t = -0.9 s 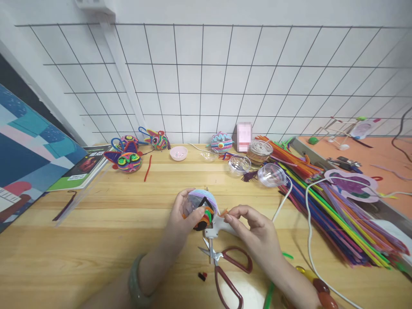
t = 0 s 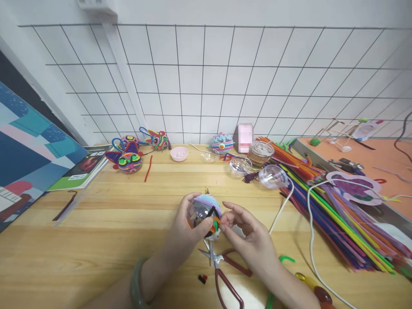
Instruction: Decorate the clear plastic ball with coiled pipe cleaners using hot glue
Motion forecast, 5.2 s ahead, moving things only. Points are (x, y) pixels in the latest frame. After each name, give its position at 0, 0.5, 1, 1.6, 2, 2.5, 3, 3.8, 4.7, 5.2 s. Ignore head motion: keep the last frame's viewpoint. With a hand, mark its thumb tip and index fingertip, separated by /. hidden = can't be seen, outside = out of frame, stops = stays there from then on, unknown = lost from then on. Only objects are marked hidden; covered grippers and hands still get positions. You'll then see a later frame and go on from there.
clear plastic ball with pipe cleaner coils: (205, 216) (206, 217) (205, 217) (185, 196) (181, 193) stops
white hot glue gun: (236, 231) (236, 231) (236, 231) (236, 231) (212, 222) (230, 215) (228, 218) (231, 217) (231, 218) (238, 204)
left hand: (211, 216)/(203, 197) (212, 219)/(203, 198) (212, 220)/(204, 198) (185, 191)/(180, 183) (179, 186)/(177, 182) (179, 186)/(175, 182) (186, 190)/(178, 181) (186, 191)/(179, 182) (185, 191)/(179, 182) (179, 186)/(179, 184)
right hand: (223, 223)/(222, 205) (226, 225)/(223, 205) (228, 225)/(227, 205) (230, 224)/(225, 215) (239, 236)/(219, 216) (232, 227)/(227, 214) (232, 233)/(224, 222) (233, 233)/(229, 232) (232, 232)/(226, 227) (238, 218)/(231, 205)

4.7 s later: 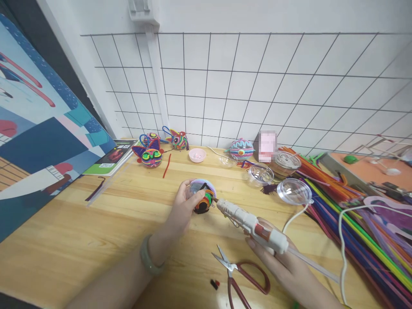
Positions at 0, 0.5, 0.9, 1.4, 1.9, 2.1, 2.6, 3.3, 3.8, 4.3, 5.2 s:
clear plastic ball with pipe cleaner coils: (202, 197) (200, 195) (209, 201) (228, 230) (229, 238) (229, 238) (229, 237) (229, 234) (229, 237) stops
white hot glue gun: (252, 227) (259, 214) (241, 222) (243, 206) stops
left hand: (205, 191)/(198, 182) (199, 186)/(198, 184) (207, 193)/(205, 187) (235, 233)/(230, 211) (240, 243)/(236, 219) (242, 242)/(236, 218) (240, 238)/(236, 218) (236, 232)/(232, 215) (238, 236)/(233, 218) stops
right hand: (251, 241)/(244, 234) (257, 228)/(249, 213) (251, 231)/(245, 218) (249, 235)/(245, 232) (242, 244)/(245, 242) (242, 245)/(245, 242) (242, 240)/(244, 241) (244, 236)/(242, 236) (241, 242)/(241, 243) (240, 247)/(243, 247) (240, 245)/(245, 244)

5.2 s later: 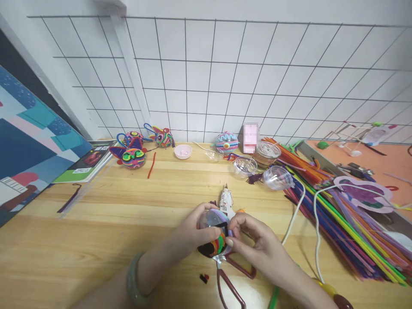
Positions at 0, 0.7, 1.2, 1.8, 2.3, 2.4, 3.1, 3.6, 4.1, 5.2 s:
clear plastic ball with pipe cleaner coils: (214, 233) (215, 232) (214, 231) (215, 232) (214, 229) (215, 229) (219, 239) (228, 235) (260, 204) (228, 224)
left hand: (224, 231)/(220, 213) (223, 229)/(216, 199) (222, 230)/(211, 195) (224, 231)/(214, 198) (222, 231)/(214, 195) (223, 232)/(212, 192) (224, 237)/(213, 196) (202, 201)/(214, 193) (206, 202)/(217, 197) (212, 206)/(213, 196)
right hand: (226, 238)/(231, 236) (227, 237)/(232, 234) (225, 237)/(232, 232) (225, 237)/(232, 233) (225, 234)/(229, 221) (225, 236)/(226, 213) (229, 248)/(217, 214) (247, 231)/(228, 203) (278, 195)/(254, 191) (242, 232)/(237, 199)

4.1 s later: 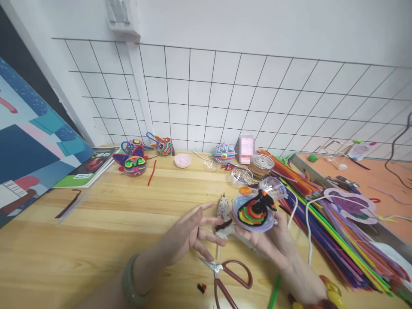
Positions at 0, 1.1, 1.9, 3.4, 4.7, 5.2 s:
clear plastic ball with pipe cleaner coils: (254, 212) (225, 231) (217, 238) (216, 234) (201, 210) (202, 212)
left hand: (205, 209)/(215, 205) (210, 213)/(211, 204) (221, 241)/(222, 213) (211, 220)/(214, 205) (196, 202)/(197, 191) (199, 203)/(199, 191)
right hand: (271, 204)/(249, 200) (238, 237)/(233, 206) (223, 251)/(223, 215) (224, 242)/(224, 207) unknown

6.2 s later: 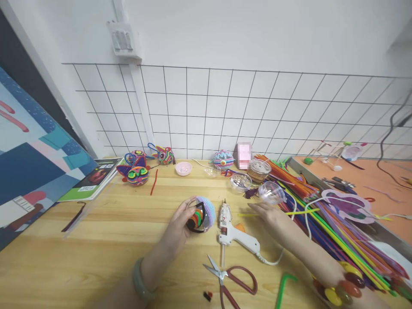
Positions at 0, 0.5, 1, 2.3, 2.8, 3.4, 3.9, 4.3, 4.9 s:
white hot glue gun: (230, 231) (227, 228) (244, 219) (242, 230) stops
left hand: (197, 207)/(198, 199) (191, 201)/(195, 197) (192, 202)/(194, 196) (197, 206)/(192, 193) stops
right hand: (259, 213)/(247, 208) (244, 239)/(234, 227) (246, 229)/(240, 216) (242, 248)/(232, 240) (242, 247)/(233, 241) (243, 247)/(235, 246) (242, 246)/(235, 246) (242, 245)/(235, 246) (242, 245)/(237, 250)

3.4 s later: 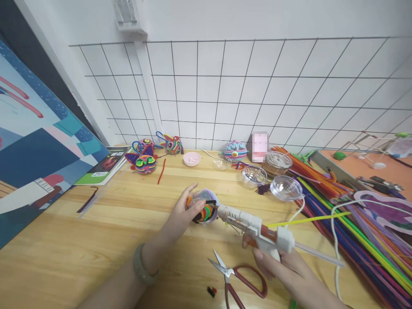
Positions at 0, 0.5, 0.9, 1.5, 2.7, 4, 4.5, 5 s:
clear plastic ball with pipe cleaner coils: (204, 208) (204, 208) (204, 207) (203, 207) (193, 195) (209, 211) stops
white hot glue gun: (256, 231) (256, 231) (256, 231) (256, 230) (223, 251) stops
yellow pipe cleaner: (308, 221) (308, 221) (308, 221) (308, 221) (309, 222) (217, 214) (217, 215) (293, 246)
left hand: (203, 199)/(198, 185) (204, 199)/(198, 185) (204, 199)/(198, 185) (203, 198)/(197, 184) (187, 188)/(187, 181) (209, 208)/(208, 192) (212, 213)/(208, 193) (211, 216)/(208, 196)
right hand: (254, 249)/(244, 245) (254, 248)/(245, 245) (254, 247)/(245, 246) (253, 246)/(247, 251) (266, 226)/(261, 233) (225, 213)/(221, 218) (227, 215)/(217, 218) (226, 216)/(217, 220)

